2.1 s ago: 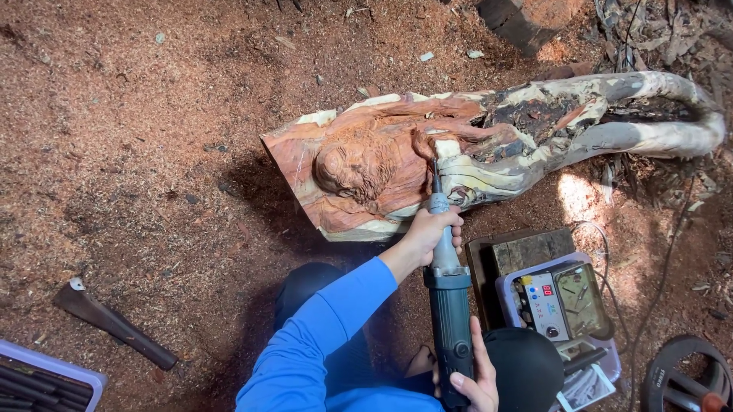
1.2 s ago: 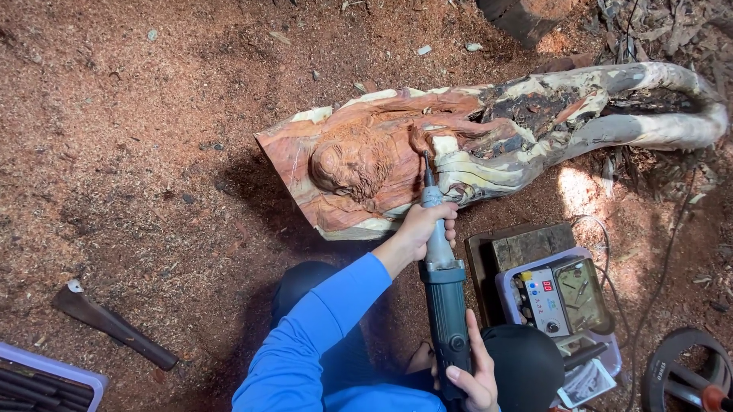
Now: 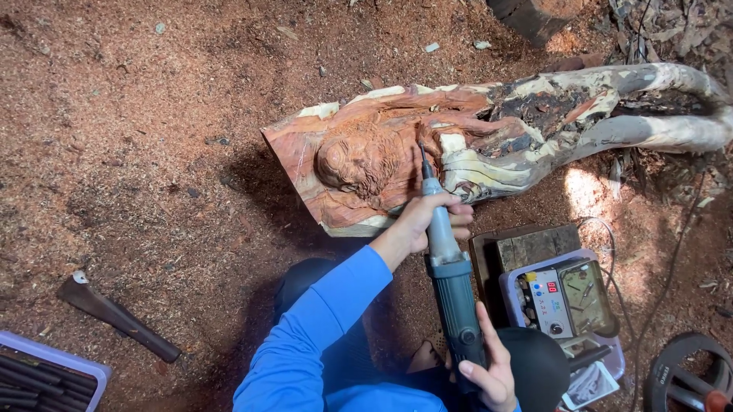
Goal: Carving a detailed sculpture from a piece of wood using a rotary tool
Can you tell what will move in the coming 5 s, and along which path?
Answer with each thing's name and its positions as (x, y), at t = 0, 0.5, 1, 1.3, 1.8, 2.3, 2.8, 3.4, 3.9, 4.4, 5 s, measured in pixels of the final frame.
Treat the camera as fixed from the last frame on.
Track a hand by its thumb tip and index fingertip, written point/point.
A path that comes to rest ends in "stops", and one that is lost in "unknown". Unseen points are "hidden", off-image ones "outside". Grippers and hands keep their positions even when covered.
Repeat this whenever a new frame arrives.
teal and grey rotary grinder: (449, 267) (443, 257) (443, 260) (444, 260) (436, 258) stops
left hand: (457, 201)/(460, 203) (445, 200)/(451, 196) (446, 202)/(452, 199) (450, 200)/(455, 202) (438, 200)/(438, 198) (432, 202)/(435, 201) stops
right hand: (465, 372)/(477, 305) (461, 365)/(472, 295) (458, 367)/(472, 300) (457, 365)/(472, 299) (451, 361)/(461, 296) (448, 366)/(457, 302) stops

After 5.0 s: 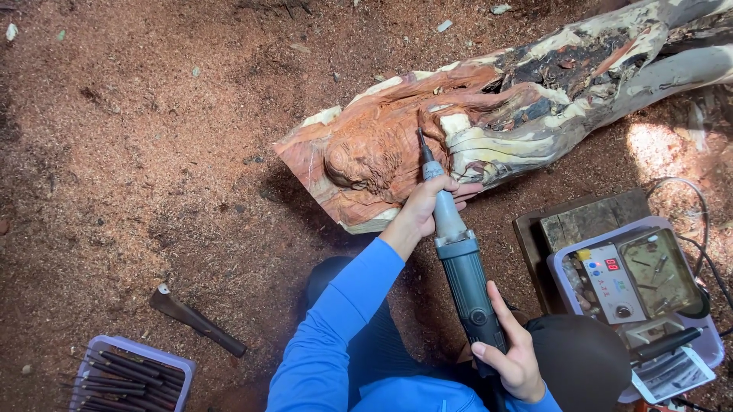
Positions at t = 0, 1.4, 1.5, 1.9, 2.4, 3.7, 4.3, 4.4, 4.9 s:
teal and grey rotary grinder: (457, 246) (460, 250) (462, 250) (464, 250) (465, 253) (492, 261) (509, 241) stops
left hand: (452, 186)/(457, 185) (455, 189)/(471, 190) (457, 189)/(470, 187) (460, 188)/(468, 186) (459, 190)/(469, 188) (480, 198)/(485, 188) (483, 176)/(494, 175) (482, 177)/(492, 173) (485, 181)/(497, 180)
right hand: (481, 353)/(490, 286) (484, 357)/(494, 290) (485, 357)/(496, 290) (484, 357)/(495, 288) (486, 357)/(498, 290) (534, 379)/(539, 297) (560, 355)/(566, 288) stops

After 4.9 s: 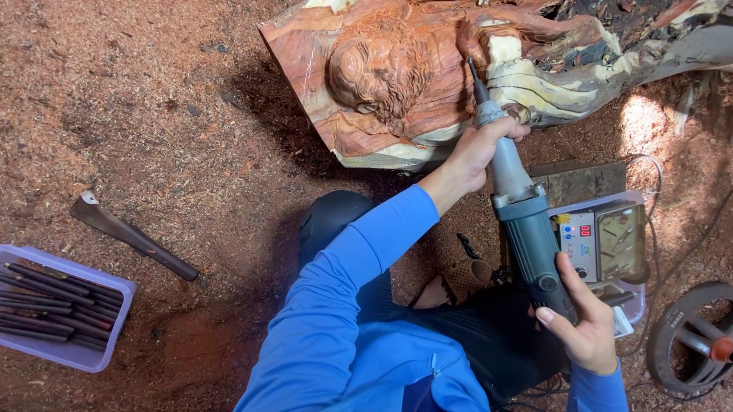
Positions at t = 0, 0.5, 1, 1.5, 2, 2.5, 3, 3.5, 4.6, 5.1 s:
teal and grey rotary grinder: (520, 205) (518, 207) (522, 208) (519, 211) (516, 212) (512, 210) (504, 193) (508, 221) (489, 198) (497, 199)
left hand: (517, 129)/(523, 130) (516, 134)/(519, 132) (522, 132)/(522, 136) (521, 140)/(525, 134) (521, 141)/(528, 129) (514, 138)/(517, 139) (499, 118)/(505, 122) (536, 142)/(538, 134) (487, 136)/(480, 138) (491, 134)/(484, 135)
right hand: (543, 318)/(562, 257) (540, 319)/(559, 258) (538, 320)/(559, 259) (537, 321)/(557, 261) (531, 323)/(553, 263) (527, 321)/(549, 261) (522, 310)/(542, 247) (496, 325)/(535, 262) (514, 299)/(526, 239) (523, 301)/(533, 240)

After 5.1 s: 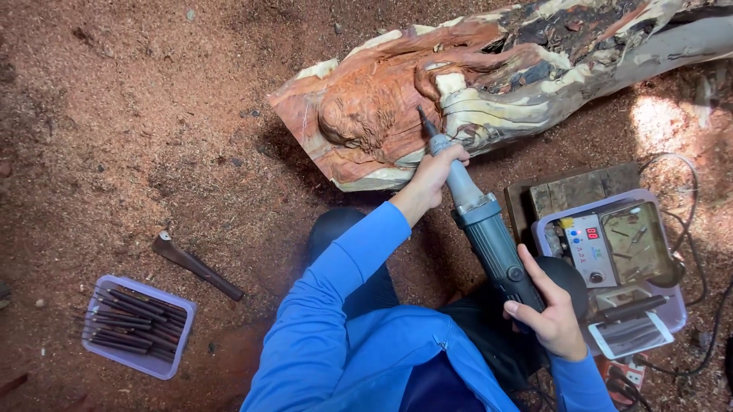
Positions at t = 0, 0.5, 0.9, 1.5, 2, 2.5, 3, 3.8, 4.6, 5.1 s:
teal and grey rotary grinder: (478, 212) (477, 212) (478, 214) (472, 221) (472, 221) (466, 220) (467, 223) (465, 226) (456, 230) (451, 231)
left hand: (463, 153)/(464, 155) (464, 153)/(464, 154) (465, 156)/(463, 157) (459, 163)/(457, 165) (462, 162)/(461, 164) (462, 162)/(461, 163) (462, 164)/(459, 164) (458, 167)/(454, 169) (447, 172)/(446, 162) (438, 174)/(440, 161)
right hand: (512, 311)/(519, 248) (512, 311)/(519, 249) (510, 313)/(519, 250) (508, 316)/(513, 256) (501, 317)/(511, 258) (484, 319)/(502, 261) (490, 320)/(504, 263) (489, 323)/(502, 265) (485, 326)/(496, 268) (481, 326)/(489, 268)

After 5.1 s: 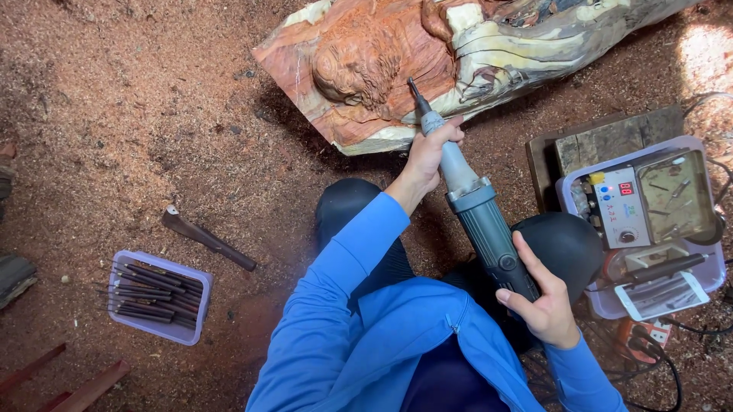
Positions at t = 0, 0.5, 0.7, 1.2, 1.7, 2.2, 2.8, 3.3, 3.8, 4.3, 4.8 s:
teal and grey rotary grinder: (472, 197) (480, 192) (475, 194) (474, 195) (475, 195) (487, 188) (477, 195) (469, 198) stops
left hand: (457, 133)/(461, 117) (470, 126)/(470, 130) (464, 129)/(464, 120) (472, 128)/(465, 126) (472, 129)/(465, 124) (494, 123)/(480, 125) (472, 128)/(465, 126) (461, 135)/(459, 125) (453, 134)/(457, 125) stops
right hand: (505, 298)/(515, 237) (508, 296)/(522, 233) (505, 297)/(519, 235) (495, 297)/(517, 241) (496, 297)/(519, 240) (503, 284)/(527, 230) (493, 296)/(516, 241) (489, 294)/(510, 239) stops

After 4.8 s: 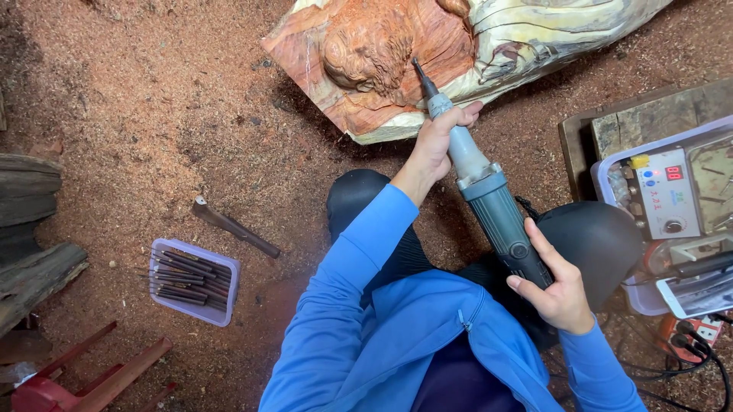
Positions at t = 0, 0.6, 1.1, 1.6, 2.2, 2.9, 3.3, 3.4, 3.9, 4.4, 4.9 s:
teal and grey rotary grinder: (483, 183) (482, 182) (481, 183) (484, 185) (486, 182) (485, 178) (487, 177) (490, 174) (493, 170) (492, 174) (493, 178)
left hand: (468, 120)/(474, 111) (468, 115)/(465, 111) (468, 118)/(472, 110) (475, 118)/(476, 107) (477, 114)/(477, 106) (475, 108)/(473, 108) (477, 107)/(474, 105) (484, 104)/(479, 105) (489, 99)/(483, 99) (489, 104)/(483, 104) (485, 109)/(481, 111)
right hand: (508, 282)/(528, 226) (506, 280)/(526, 223) (506, 282)/(526, 225) (507, 286)/(527, 227) (508, 285)/(526, 225) (507, 282)/(525, 222) (508, 280)/(527, 219) (509, 278)/(530, 216) (512, 276)/(534, 212) (510, 279)/(533, 216) (516, 282)/(533, 219)

